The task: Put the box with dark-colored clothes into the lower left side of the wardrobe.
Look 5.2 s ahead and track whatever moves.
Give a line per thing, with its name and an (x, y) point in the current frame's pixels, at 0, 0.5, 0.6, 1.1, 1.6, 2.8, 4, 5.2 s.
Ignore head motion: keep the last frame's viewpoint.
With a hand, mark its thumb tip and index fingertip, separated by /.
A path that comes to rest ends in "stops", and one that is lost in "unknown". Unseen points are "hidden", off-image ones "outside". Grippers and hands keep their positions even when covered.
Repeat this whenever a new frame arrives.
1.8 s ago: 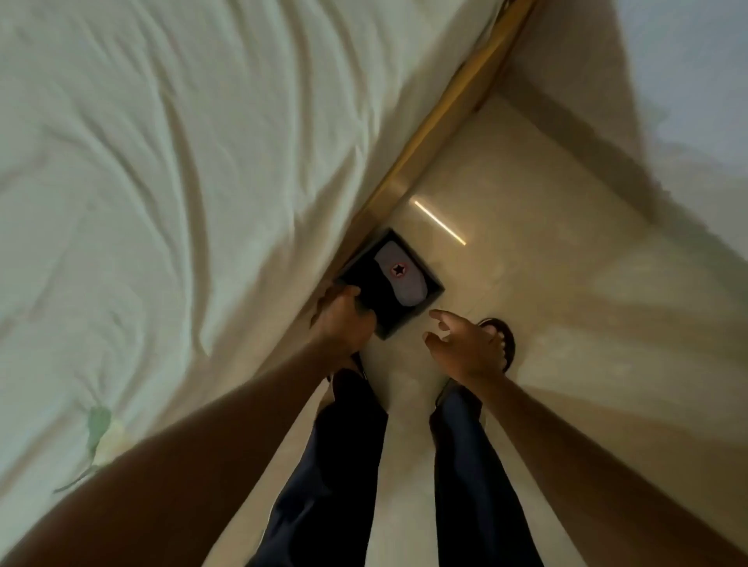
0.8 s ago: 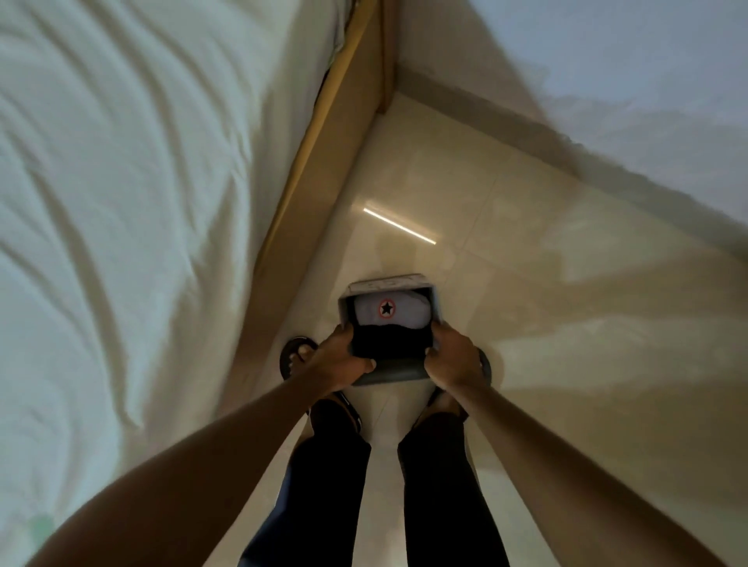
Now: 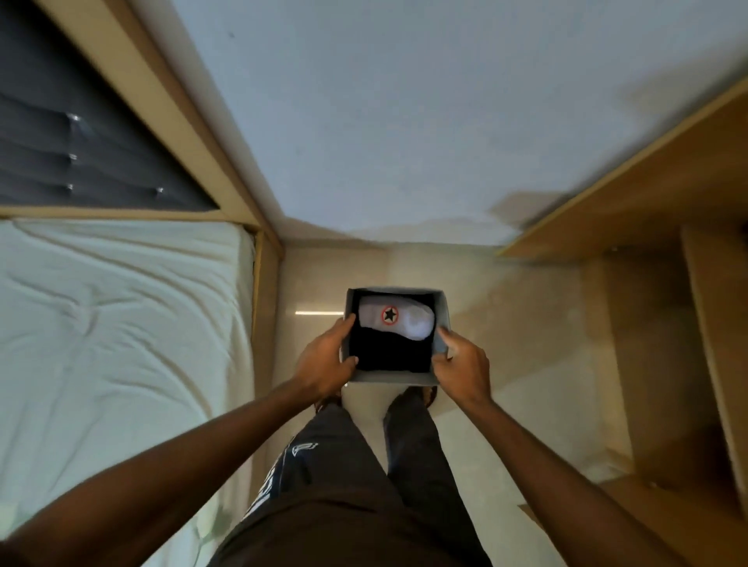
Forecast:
small grey patterned fabric box with dark clothes and a star-logo sock: (395, 334) (599, 302) (652, 301) outside outside outside outside outside
left hand: (357, 359)/(349, 312) (540, 297)/(570, 252) (592, 288)/(628, 245) outside outside outside outside outside
right hand: (442, 357)/(441, 326) (659, 348)/(668, 320) (721, 350)/(732, 321) outside outside outside outside outside

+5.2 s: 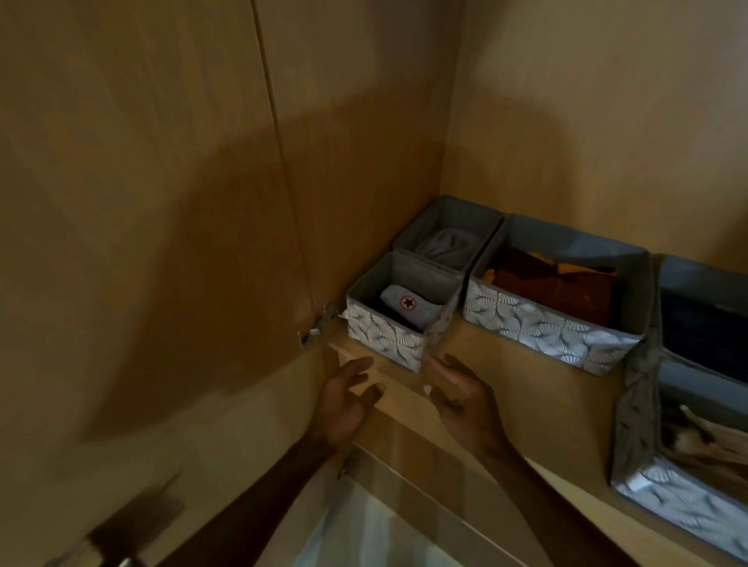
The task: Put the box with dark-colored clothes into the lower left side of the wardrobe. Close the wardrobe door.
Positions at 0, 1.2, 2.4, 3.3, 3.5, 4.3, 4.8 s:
left hand: (380, 386)/(375, 361) outside unknown
right hand: (429, 386)/(432, 359) outside unknown

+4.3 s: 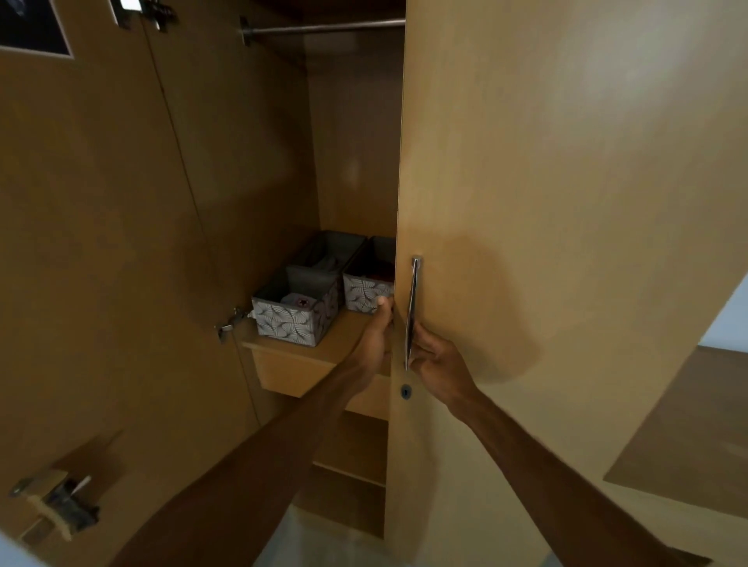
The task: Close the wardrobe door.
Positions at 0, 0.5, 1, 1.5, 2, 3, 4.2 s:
wooden wardrobe door with metal handle and keyhole: (549, 269) (551, 265) (403, 414) stops
wooden wardrobe door with inside latch and black poster: (99, 286) (99, 286) (99, 286) (99, 286) (119, 285) (288, 255) (305, 238)
left hand: (384, 294)/(411, 291) (388, 291)/(411, 287) (312, 376)/(313, 368) outside outside (287, 363)/(298, 371) (371, 296)/(375, 302)
right hand: (410, 366)/(403, 320) (407, 361)/(409, 312) (373, 390)/(378, 368) (99, 451)/(106, 422) outside/(5, 408) (306, 339)/(309, 297) (392, 290)/(397, 246)

